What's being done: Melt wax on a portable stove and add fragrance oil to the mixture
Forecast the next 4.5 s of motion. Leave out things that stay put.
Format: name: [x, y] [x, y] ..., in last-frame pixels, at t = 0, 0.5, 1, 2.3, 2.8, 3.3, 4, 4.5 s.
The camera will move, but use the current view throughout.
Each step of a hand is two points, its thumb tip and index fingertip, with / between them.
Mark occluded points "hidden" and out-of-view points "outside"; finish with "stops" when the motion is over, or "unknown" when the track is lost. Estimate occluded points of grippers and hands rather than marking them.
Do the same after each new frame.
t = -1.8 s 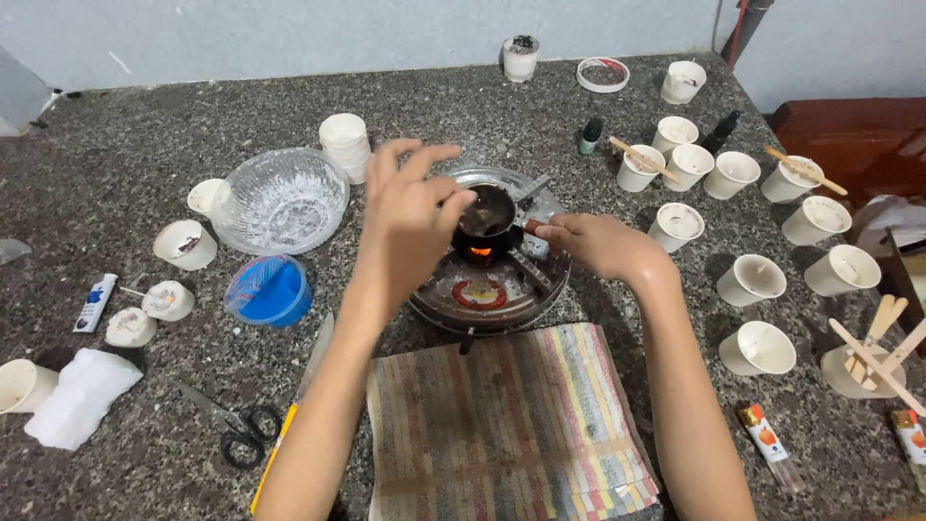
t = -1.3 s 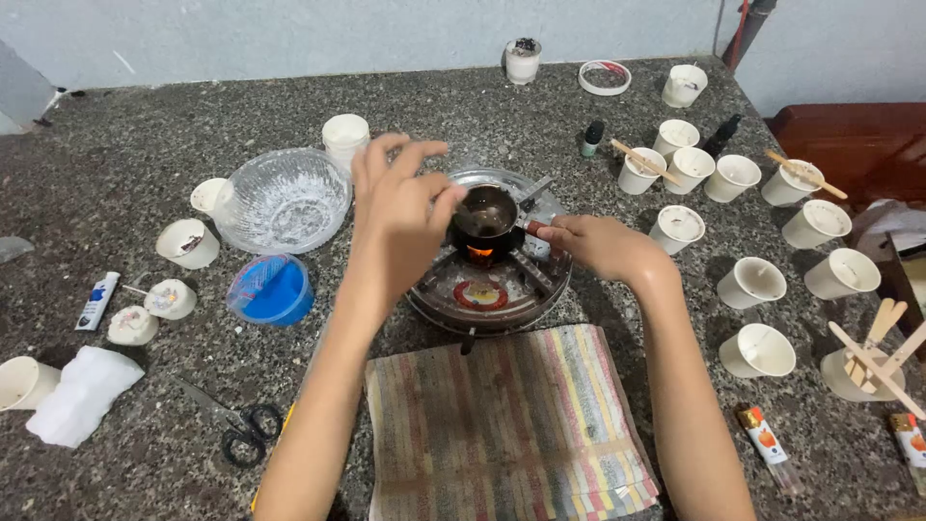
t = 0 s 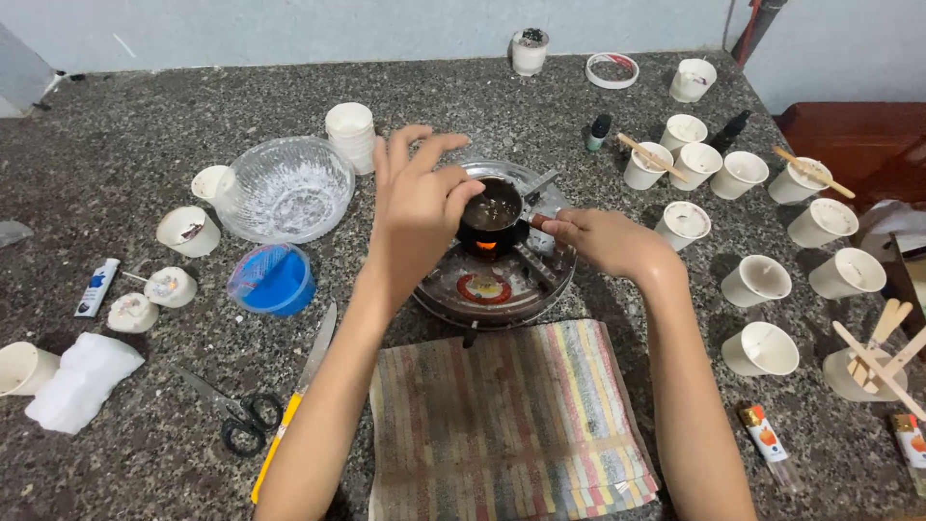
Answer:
left hand: [483, 180]/[465, 192] [462, 171]/[453, 189] [459, 173]/[445, 192] [467, 183]/[456, 203] [461, 185]/[447, 202] [468, 177]/[454, 186] [429, 168]/[435, 192] [444, 152]/[440, 178]

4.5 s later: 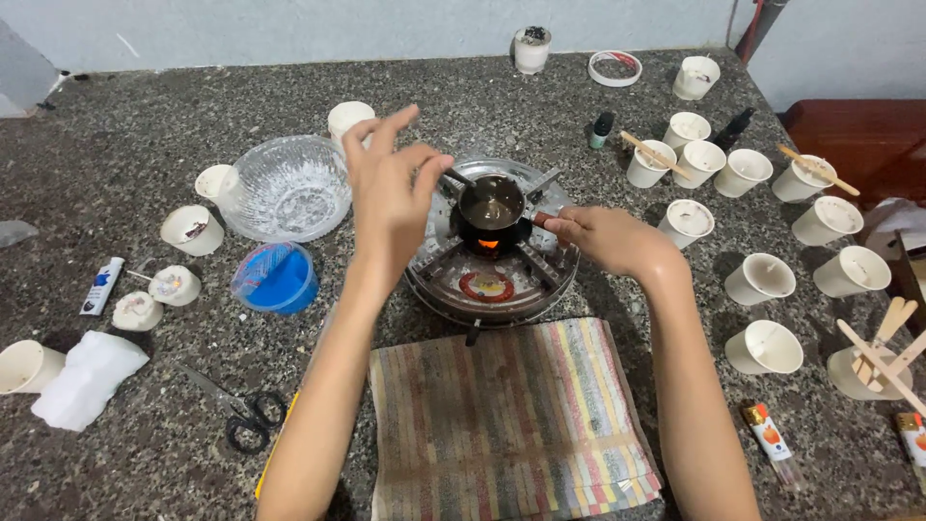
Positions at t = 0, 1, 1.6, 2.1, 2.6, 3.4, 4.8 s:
small black pot with wooden handle: [492, 211] [492, 210] [491, 210] [493, 211] [493, 211] [492, 210] [488, 182]
small metal spoon: [460, 179] [468, 198] [477, 202] hidden hidden [463, 205] hidden
round metal portable stove: [492, 256] [492, 256] [492, 256] [492, 256] [492, 256] [492, 256] [486, 226]
left hand: [445, 151]/[442, 177] [465, 170]/[453, 192] [475, 178]/[461, 202] [481, 182]/[471, 204] [490, 186]/[473, 197] [464, 177]/[450, 192] [468, 165]/[454, 176]
right hand: [544, 217]/[555, 246] [546, 215]/[554, 245] [547, 217]/[556, 246] [546, 216]/[556, 247] [549, 215]/[558, 247] [550, 214]/[560, 244] [540, 198]/[555, 221]

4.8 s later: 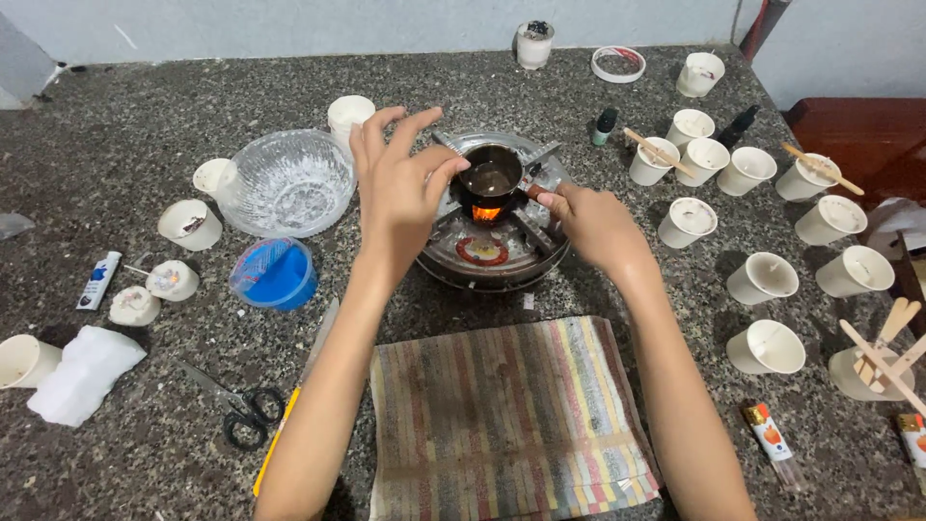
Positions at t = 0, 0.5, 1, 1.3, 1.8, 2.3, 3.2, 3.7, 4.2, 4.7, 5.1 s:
small metal spoon: hidden hidden [480, 180] [462, 161] [468, 155] [469, 160] hidden hidden hidden hidden hidden
left hand: [470, 160]/[456, 171] [459, 151]/[443, 164] [470, 164]/[451, 183] [447, 140]/[437, 165] [446, 136]/[434, 162] [456, 145]/[442, 161] [466, 155]/[450, 169] [466, 159]/[448, 173] [471, 173]/[457, 186] [483, 178]/[464, 186] [475, 178]/[459, 182]
right hand: [542, 195]/[557, 218] [541, 192]/[557, 224] [541, 194]/[555, 227] [541, 199]/[556, 230] [540, 199]/[555, 226] [537, 200]/[556, 226] [537, 207]/[551, 215] [537, 209]/[555, 221] [538, 213]/[561, 220] [546, 222]/[558, 216] [543, 221]/[559, 214]

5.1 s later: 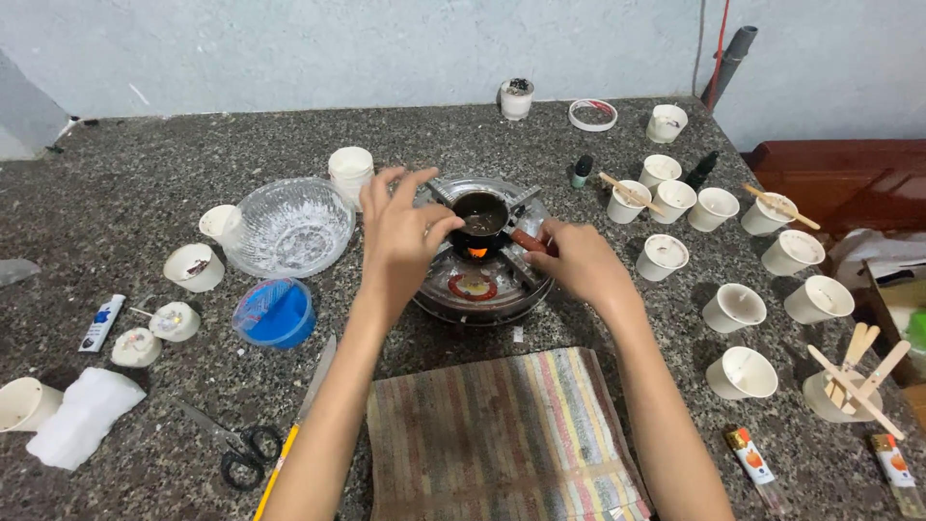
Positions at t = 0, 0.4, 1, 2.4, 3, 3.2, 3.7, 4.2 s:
left hand: [464, 220]/[450, 224] [447, 213]/[435, 221] [454, 210]/[440, 227] [445, 207]/[436, 223] [439, 205]/[431, 223] [448, 204]/[441, 223] [437, 201]/[428, 220] [445, 199]/[438, 220]

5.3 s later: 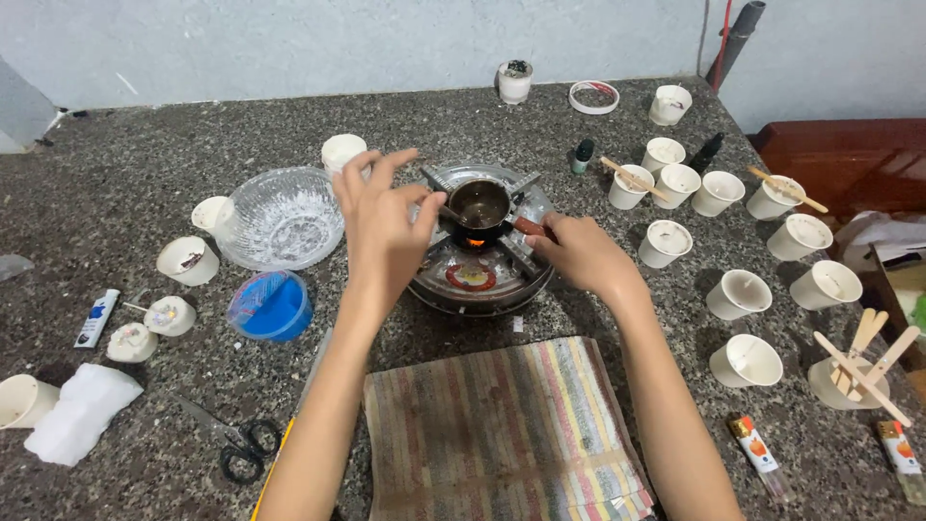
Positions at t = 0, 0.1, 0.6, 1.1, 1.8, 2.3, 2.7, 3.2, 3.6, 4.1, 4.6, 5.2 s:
small metal spoon: [453, 216] [445, 207] [451, 212] [457, 215] [459, 203] [461, 201] [457, 192] [461, 194] [456, 191] [451, 186] [454, 192] [450, 213]
tall dark dropper bottle: [706, 152] [706, 152] [706, 152] [706, 152] [706, 152] [706, 152] [706, 152] [706, 152] [709, 152] [711, 152] [749, 124] [838, 109]
left hand: [440, 193]/[433, 215] [435, 190]/[425, 206] [439, 191]/[428, 203] [444, 191]/[435, 211] [451, 193]/[441, 211] [447, 191]/[435, 202] [443, 182]/[432, 193] [447, 183]/[436, 193] [442, 182]/[432, 187] [433, 179]/[428, 184] [430, 183]/[435, 184] [422, 212]/[423, 212]
right hand: [531, 243]/[543, 242] [531, 240]/[542, 242] [531, 242]/[543, 244] [531, 243]/[544, 244] [528, 244]/[543, 241] [530, 251]/[547, 239] [533, 251]/[548, 238] [525, 235]/[549, 231] [693, 143]/[715, 142] [699, 156]/[734, 154] [734, 114]/[760, 125] [821, 98]/[874, 102]

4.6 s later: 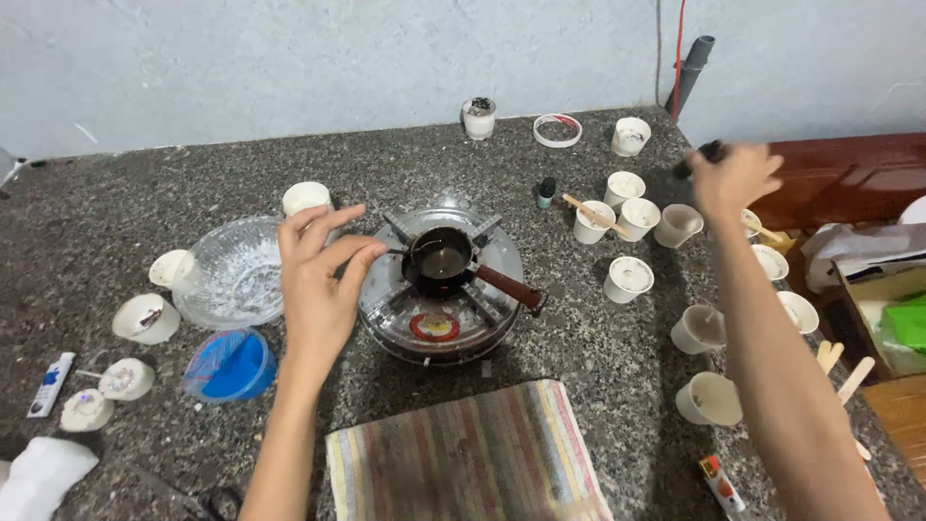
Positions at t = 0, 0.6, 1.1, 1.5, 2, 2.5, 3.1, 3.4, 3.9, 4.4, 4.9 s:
small metal spoon: [402, 252] [397, 276] [392, 362] [400, 362] [402, 364] [400, 363] [400, 363] hidden hidden hidden hidden
tall dark dropper bottle: [699, 159] [771, 156] [751, 263] [663, 326] [513, 439] [494, 446] [496, 470] [493, 470] [483, 455] [489, 451] [502, 444]
left hand: [376, 246]/[383, 245] [365, 281]/[368, 278] [394, 401]/[381, 396] [395, 429]/[393, 416] [381, 433]/[397, 429] [417, 447]/[413, 434] [497, 459]/[484, 418] [506, 458]/[466, 417] [475, 414]/[445, 394] [463, 393]/[431, 385] [453, 385]/[430, 382]
right hand: [686, 149]/[710, 159] [756, 143]/[805, 147] [737, 241]/[750, 243] [649, 311]/[671, 284] [505, 432]/[515, 405] [488, 460]/[498, 413] [490, 472]/[497, 428] [487, 471]/[502, 442] [481, 450]/[489, 419] [487, 442]/[496, 412] [496, 429]/[504, 397]

